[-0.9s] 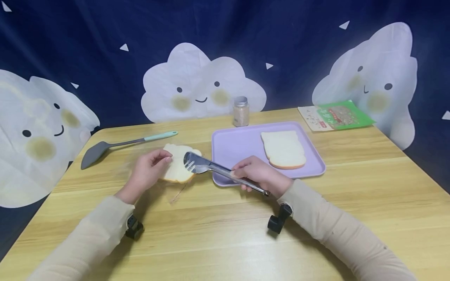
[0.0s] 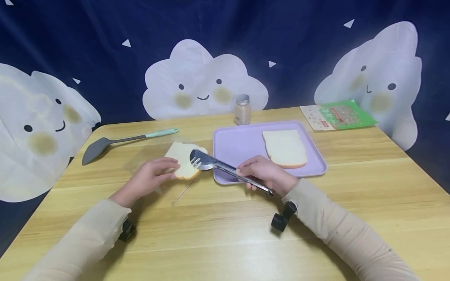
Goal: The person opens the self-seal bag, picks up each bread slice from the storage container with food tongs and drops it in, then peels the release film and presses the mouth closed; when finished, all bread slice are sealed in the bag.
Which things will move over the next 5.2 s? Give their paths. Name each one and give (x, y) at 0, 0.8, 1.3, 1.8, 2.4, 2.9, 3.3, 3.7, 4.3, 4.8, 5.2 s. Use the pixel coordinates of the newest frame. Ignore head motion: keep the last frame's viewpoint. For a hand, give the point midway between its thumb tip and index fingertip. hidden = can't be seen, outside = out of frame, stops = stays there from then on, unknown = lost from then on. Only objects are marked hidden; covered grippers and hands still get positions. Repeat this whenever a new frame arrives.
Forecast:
metal food tongs: (227, 169) (227, 169) (225, 169) (223, 168) (220, 167) (216, 170) (218, 169) (213, 172) stops
white bread slice: (185, 161) (185, 160) (184, 162) (181, 160) (178, 158) (174, 159) (177, 158) (171, 161) (169, 168) (166, 166) (171, 166)
left hand: (175, 171) (175, 174) (175, 167) (170, 161) (170, 161) (172, 162) (166, 164) (172, 163) (173, 165) (176, 167) (171, 167)
right hand: (235, 173) (235, 174) (233, 175) (230, 173) (227, 175) (223, 178) (224, 178) (219, 180) stops

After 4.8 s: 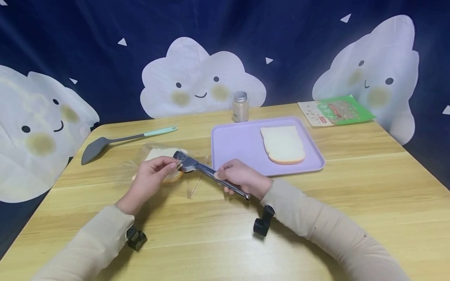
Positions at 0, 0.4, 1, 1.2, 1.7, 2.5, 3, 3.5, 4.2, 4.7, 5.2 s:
metal food tongs: (208, 173) (211, 173) (212, 178) (215, 177) (211, 177) (210, 176) (211, 175) (210, 174) (214, 168) (229, 164) (257, 160)
white bread slice: (164, 164) (169, 164) (172, 173) (174, 168) (164, 159) (160, 159) (162, 159) (165, 161) (168, 163) stops
clear self-seal bag: (161, 166) (163, 167) (163, 171) (167, 169) (168, 164) (165, 163) (169, 163) (170, 162) (172, 162) (174, 163) (177, 164)
left hand: (174, 165) (169, 165) (174, 162) (171, 164) (180, 165) (181, 165) (175, 164) (174, 162) (172, 152) (178, 154) (184, 156)
right hand: (214, 179) (216, 181) (220, 185) (221, 185) (213, 184) (213, 182) (213, 182) (213, 182) (219, 176) (236, 172) (266, 168)

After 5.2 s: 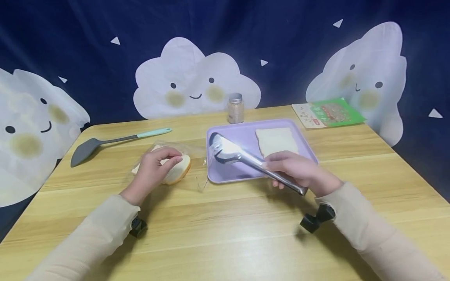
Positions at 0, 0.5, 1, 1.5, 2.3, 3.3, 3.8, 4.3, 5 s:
metal food tongs: (253, 162) (303, 150) (329, 145) (325, 149) (322, 153) (320, 129) (309, 128) (287, 130) (279, 136)
white bread slice: (277, 144) (277, 144) (277, 144) (277, 144) (277, 146) (277, 128) (267, 133) (256, 139) (250, 141)
right hand: (262, 170) (308, 156) (335, 153) (329, 156) (325, 159) (327, 136) (318, 139) (300, 139) (298, 144)

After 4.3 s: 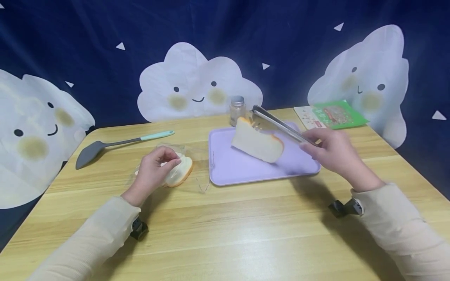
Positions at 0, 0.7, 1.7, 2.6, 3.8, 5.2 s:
metal food tongs: (288, 132) (280, 138) (281, 149) (282, 148) (267, 182) (251, 196)
white bread slice: (257, 141) (251, 144) (253, 139) (254, 137) (232, 168) (216, 182)
right hand: (302, 142) (299, 146) (294, 151) (293, 152) (275, 190) (260, 206)

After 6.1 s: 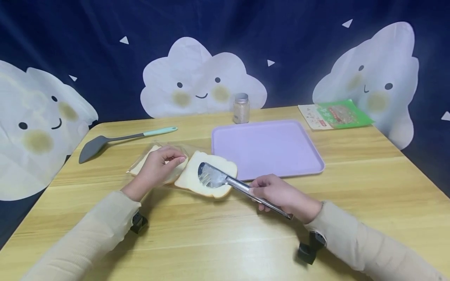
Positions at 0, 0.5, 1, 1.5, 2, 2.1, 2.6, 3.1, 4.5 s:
metal food tongs: (239, 186) (230, 182) (224, 178) (220, 177) (217, 175) (215, 174) (211, 174) stops
white bread slice: (207, 175) (199, 172) (194, 170) (190, 169) (185, 167) (184, 167) (178, 168) stops
right hand: (247, 194) (239, 190) (232, 186) (227, 183) (221, 180) (220, 180) (215, 178) stops

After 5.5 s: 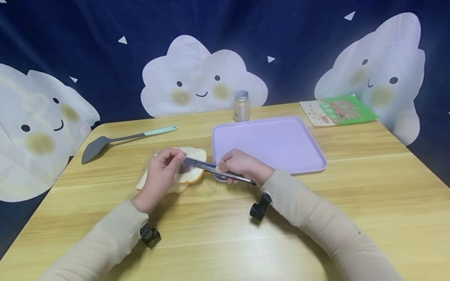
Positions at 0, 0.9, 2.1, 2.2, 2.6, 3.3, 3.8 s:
metal food tongs: (212, 169) (233, 167) (222, 178) (222, 177) (219, 176) (216, 167) (225, 163)
white bread slice: (160, 176) (161, 177) (164, 170) (166, 167) (164, 165) (161, 168) (171, 171)
white bread slice: (180, 166) (180, 168) (174, 161) (175, 159) (170, 158) (166, 159) (173, 161)
left hand: (182, 156) (174, 151) (185, 160) (185, 160) (188, 161) (180, 155) (175, 148)
right hand: (216, 174) (241, 169) (226, 183) (227, 182) (223, 181) (218, 172) (232, 167)

